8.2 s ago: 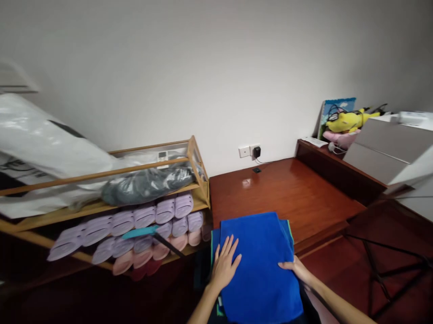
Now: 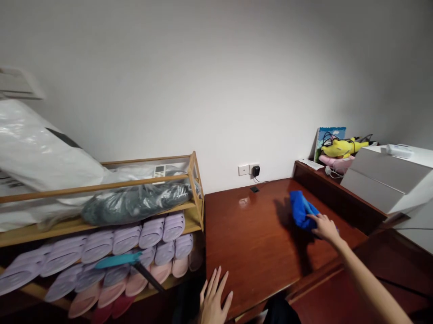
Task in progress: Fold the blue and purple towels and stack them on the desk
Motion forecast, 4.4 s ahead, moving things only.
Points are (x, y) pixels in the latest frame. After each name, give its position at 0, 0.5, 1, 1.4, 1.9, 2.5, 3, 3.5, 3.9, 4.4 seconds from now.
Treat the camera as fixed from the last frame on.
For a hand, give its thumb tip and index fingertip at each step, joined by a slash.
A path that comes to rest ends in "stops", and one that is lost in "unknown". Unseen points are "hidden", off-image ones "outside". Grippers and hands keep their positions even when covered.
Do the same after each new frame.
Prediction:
royal blue towel: (302, 214) (289, 214) (271, 229) (252, 266) (258, 278) (261, 282) (255, 272) (253, 281) (266, 259) (268, 264)
right hand: (318, 230)/(310, 217) (307, 233)/(301, 224) (271, 250)/(266, 240) (260, 274)/(254, 263) (263, 264)/(256, 264) (269, 254)/(266, 256) (257, 282)/(255, 264) (261, 274)/(260, 255) (271, 260)/(271, 244) (285, 257)/(282, 242)

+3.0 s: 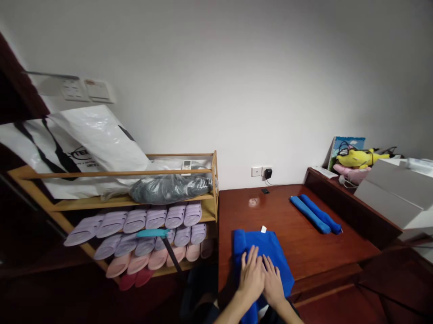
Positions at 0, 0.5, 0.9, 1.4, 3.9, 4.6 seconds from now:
royal blue towel: (261, 263) (259, 271) (272, 254) (273, 259) (276, 245) (277, 259)
left hand: (260, 270)/(260, 258) (231, 279)/(234, 259) (271, 277)/(272, 260) (228, 279)/(232, 256) (249, 270)/(252, 250) (240, 273)/(243, 253)
right hand: (262, 272)/(262, 257) (266, 266)/(266, 250) (276, 257)/(277, 243) (290, 256)/(288, 242) unknown

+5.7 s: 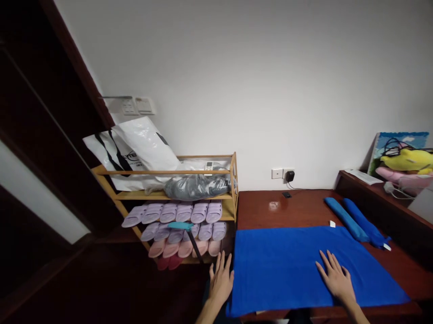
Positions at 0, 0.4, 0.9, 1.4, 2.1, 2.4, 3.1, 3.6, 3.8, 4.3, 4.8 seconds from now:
royal blue towel: (304, 268) (302, 269) (300, 272) (300, 262) (299, 253) stops
left hand: (232, 270)/(232, 254) (255, 276)/(255, 257) (248, 274)/(251, 257) (247, 261)/(248, 245) (255, 263)/(254, 247) (253, 261)/(250, 245) stops
right hand: (317, 266)/(321, 251) (324, 270)/(327, 255) (325, 282)/(329, 267) (313, 255)/(316, 246) (327, 252)/(332, 241) (340, 254)/(348, 247) (320, 234)/(326, 229) (337, 243)/(340, 236) (348, 248)/(351, 239) (361, 264)/(362, 253) (325, 227)/(331, 223)

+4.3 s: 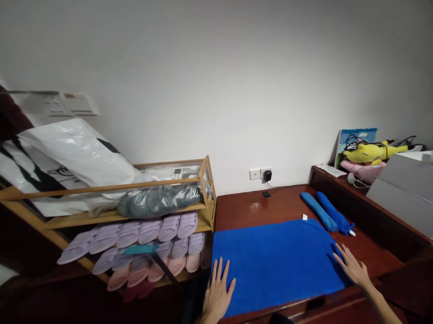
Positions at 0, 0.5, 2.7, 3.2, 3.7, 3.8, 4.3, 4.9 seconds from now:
royal blue towel: (276, 264) (276, 264) (274, 264) (267, 245) (253, 233) (255, 233) (254, 261) (242, 269)
left hand: (233, 277)/(228, 259) (231, 276)/(227, 259) (268, 218)/(266, 217) (239, 197)/(236, 194) (217, 182)/(215, 181) (215, 185)/(215, 180) (205, 202)/(206, 196) (189, 202)/(188, 198)
right hand: (335, 256)/(335, 245) (303, 224)/(308, 219) unknown

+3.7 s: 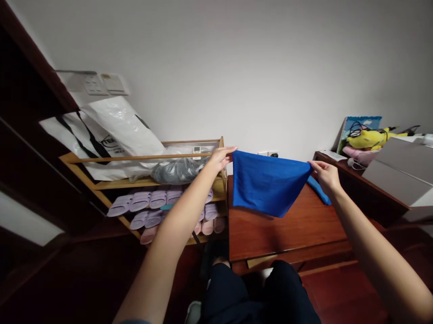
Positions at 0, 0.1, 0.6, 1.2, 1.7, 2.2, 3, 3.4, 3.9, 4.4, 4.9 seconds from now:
royal blue towel: (268, 183) (270, 181) (271, 191) (264, 194) (265, 187) (269, 193) (258, 219) (257, 217) (258, 222) (259, 218) (257, 208)
left hand: (239, 149)/(236, 149) (238, 150)/(237, 147) (233, 159)/(234, 155) (222, 159)/(220, 157) (227, 161)/(225, 160) (229, 166)/(227, 167) (232, 186)/(232, 189) (252, 215)/(250, 205) (249, 234)/(248, 219) (250, 235)/(249, 219) (250, 226)/(248, 213)
right hand: (310, 161)/(309, 162) (312, 160)/(310, 161) (318, 163)/(317, 158) (309, 162)/(308, 156) (309, 160)/(308, 156) (321, 165)/(319, 166) (283, 184)/(283, 187) (259, 217)/(260, 207) (267, 233)/(267, 219) (273, 236)/(272, 221) (274, 225)/(274, 213)

